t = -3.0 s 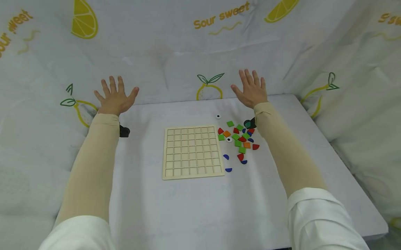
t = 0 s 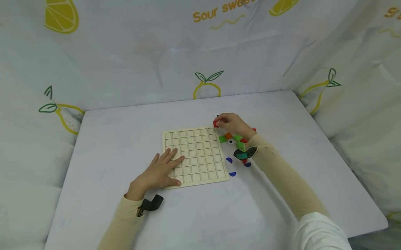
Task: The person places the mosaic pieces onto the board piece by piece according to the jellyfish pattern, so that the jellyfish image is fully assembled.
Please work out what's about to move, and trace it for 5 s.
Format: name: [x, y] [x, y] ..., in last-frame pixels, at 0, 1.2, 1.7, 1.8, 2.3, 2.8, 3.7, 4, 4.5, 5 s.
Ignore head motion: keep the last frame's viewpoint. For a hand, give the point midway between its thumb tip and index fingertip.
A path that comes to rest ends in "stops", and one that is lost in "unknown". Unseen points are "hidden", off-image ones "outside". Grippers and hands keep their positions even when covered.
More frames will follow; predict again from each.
red quarter-circle tile: [216, 124] [205, 138] stops
green square tile: hidden [230, 124] [230, 124] [230, 124] [230, 124] [230, 124] [230, 124] [231, 123] [230, 123] [222, 123]
right hand: [220, 123] [209, 136] [209, 137] [209, 137] [209, 136] [220, 123] [235, 122] [234, 124] [233, 125] [225, 124]

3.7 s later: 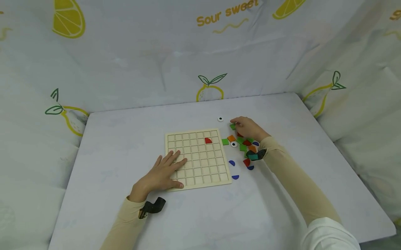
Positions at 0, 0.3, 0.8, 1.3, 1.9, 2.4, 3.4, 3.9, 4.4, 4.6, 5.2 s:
green square tile: [233, 126] [233, 126] [233, 126] [225, 125] [206, 130] [201, 137] [201, 141] stops
right hand: [238, 124] [237, 126] [236, 127] [228, 126] [209, 131] [203, 138] [203, 142] [206, 134] [224, 123] [232, 122] [243, 124]

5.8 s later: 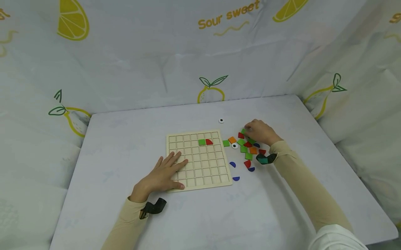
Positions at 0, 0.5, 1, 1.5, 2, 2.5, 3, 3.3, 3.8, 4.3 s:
green square tile: [244, 131] [244, 130] [241, 128] [228, 123] [212, 126] [200, 134] [195, 141] stops
right hand: [250, 131] [250, 132] [246, 127] [234, 122] [217, 124] [204, 132] [198, 137] [197, 140] stops

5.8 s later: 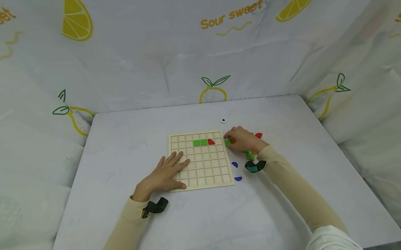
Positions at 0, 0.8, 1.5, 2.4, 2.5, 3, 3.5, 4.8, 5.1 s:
green square tile: [228, 142] [220, 132] [196, 135] [189, 143] stops
right hand: [231, 143] [223, 134] [199, 136] [192, 144] [192, 144] [192, 144] [192, 143] [244, 129] [247, 133]

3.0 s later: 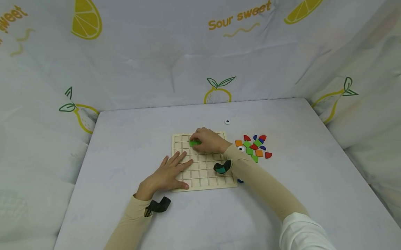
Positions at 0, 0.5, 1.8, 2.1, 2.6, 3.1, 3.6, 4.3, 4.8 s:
red quarter-circle tile: [247, 138] [247, 138] [247, 138] [247, 138] [249, 135] [238, 131] [206, 133] [185, 143] [185, 144]
right hand: [196, 145] [196, 144] [248, 131] [251, 135] [250, 139] [241, 133] [209, 135] [188, 145] [188, 147]

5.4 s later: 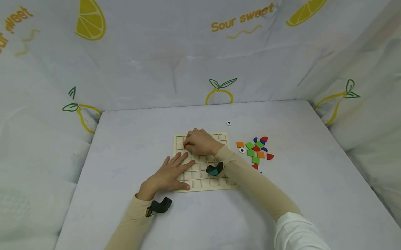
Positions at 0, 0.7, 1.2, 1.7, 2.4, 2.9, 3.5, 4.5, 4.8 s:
orange square tile: [240, 144] [240, 144] [240, 144] [240, 144] [240, 144] [238, 142] [221, 139] [218, 149] [217, 150]
right hand: [189, 147] [214, 131] [237, 133] [245, 137] [245, 144] [243, 142] [228, 139] [222, 149] [222, 149]

